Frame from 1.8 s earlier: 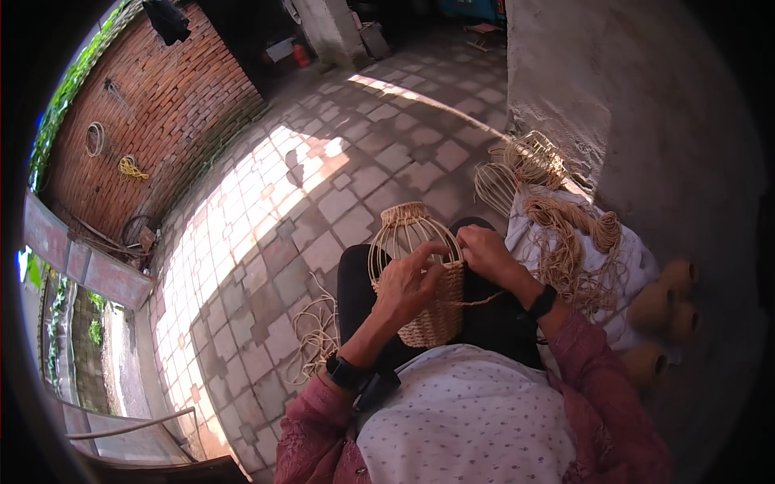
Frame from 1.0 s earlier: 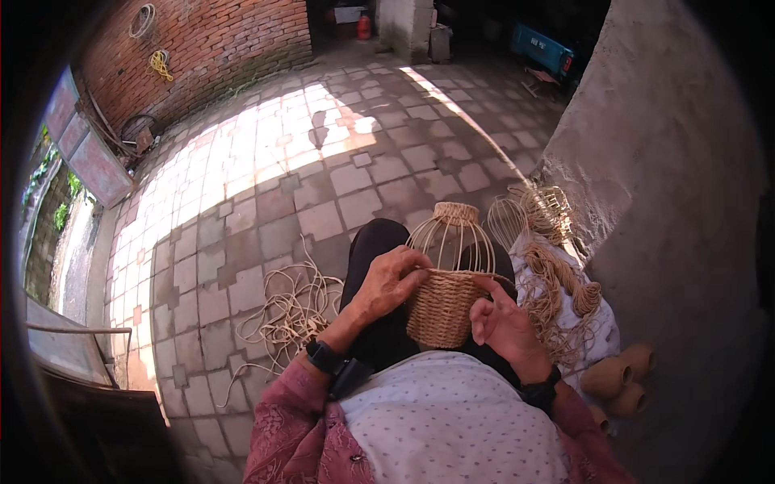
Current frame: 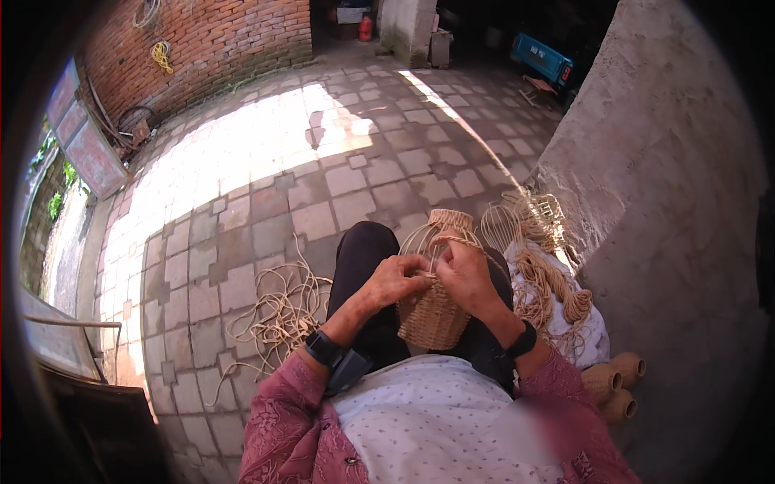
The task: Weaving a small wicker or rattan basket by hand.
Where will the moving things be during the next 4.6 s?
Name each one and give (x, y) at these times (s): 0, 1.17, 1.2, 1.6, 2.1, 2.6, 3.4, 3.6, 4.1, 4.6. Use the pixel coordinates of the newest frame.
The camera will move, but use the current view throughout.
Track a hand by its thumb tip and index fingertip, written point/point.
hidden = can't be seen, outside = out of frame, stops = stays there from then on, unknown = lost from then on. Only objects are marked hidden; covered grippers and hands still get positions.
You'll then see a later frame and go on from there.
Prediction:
tan weaving cord: (446, 242) (481, 283) (483, 280) (449, 230) (443, 230) (475, 287) (467, 249) (464, 246) (470, 262) (475, 285)
left hand: (427, 281)/(429, 276) (424, 272)/(423, 265) (424, 268)/(423, 260) (444, 268)/(438, 267) (442, 270)/(437, 268) (445, 278)/(441, 272) (463, 271)/(465, 266) (441, 268)/(446, 259) (442, 277)/(442, 271) (450, 278)/(447, 276)
right hand: (439, 260)/(437, 245) (492, 276)/(488, 275) (496, 273)/(494, 273) (460, 223)/(459, 225) (449, 240)/(449, 235) (491, 280)/(488, 282) (462, 257)/(466, 249) (467, 256)/(470, 251) (475, 264)/(480, 256) (484, 265)/(492, 265)

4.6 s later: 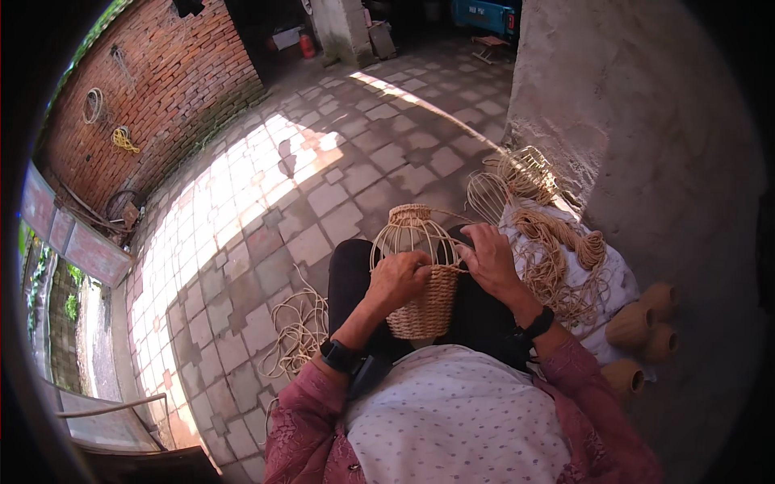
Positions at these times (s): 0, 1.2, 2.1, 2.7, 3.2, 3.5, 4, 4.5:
tan weaving cord: (458, 269) (473, 280) (481, 282) (476, 275) (482, 278) (452, 268) (480, 277) (475, 268)
left hand: (429, 270)/(427, 268) (426, 269)/(422, 267) (431, 269)/(427, 266) (432, 270)/(426, 267) (434, 272)/(427, 270) (434, 270)/(428, 269) (428, 270)/(425, 267) (399, 271)/(402, 276)
right hand: (461, 246)/(470, 243) (499, 285)/(503, 287) (557, 317)/(560, 318) (504, 287)/(509, 288) (544, 282)/(550, 271) (454, 255)/(464, 257) (590, 345)/(595, 345) (485, 264)/(464, 266)

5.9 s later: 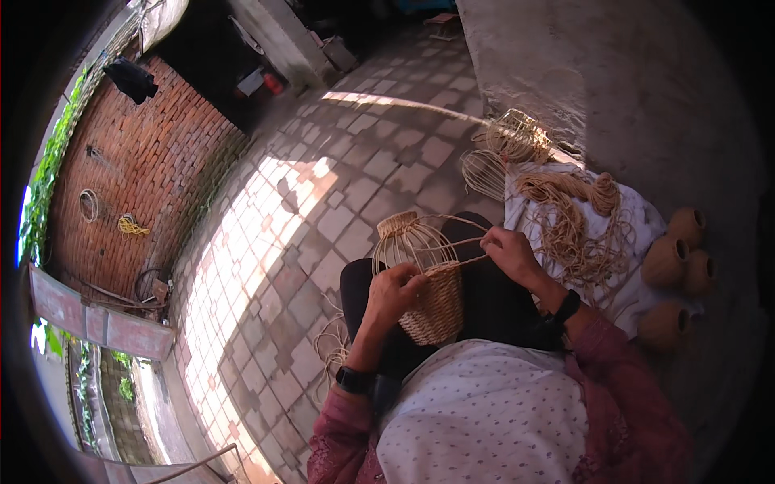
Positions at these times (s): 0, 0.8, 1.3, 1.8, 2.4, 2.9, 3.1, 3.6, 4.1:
partly woven wicker basket: (420, 280) (418, 282) (419, 283) (415, 280) (417, 274) (420, 270) (418, 273) (428, 268) (431, 265)
tan weaving cord: (463, 263) (467, 227) (459, 256) (469, 259) (477, 273) (487, 299) (481, 270) (463, 300) (452, 313)
left hand: (422, 279)/(419, 280) (410, 271)/(391, 290) (414, 275)/(390, 296) (380, 268)/(365, 268) (394, 258)/(390, 254) (401, 256)/(398, 250) (396, 259)/(394, 255) (434, 264)/(426, 250) (432, 256)/(433, 245)
right hand: (486, 244)/(489, 240) (411, 245)/(409, 239) (480, 234)/(486, 221) (453, 228)/(455, 210) (489, 219)/(493, 203) (580, 255)/(582, 258) (484, 227)/(486, 206) (586, 291)/(590, 295) (577, 284)/(584, 279)

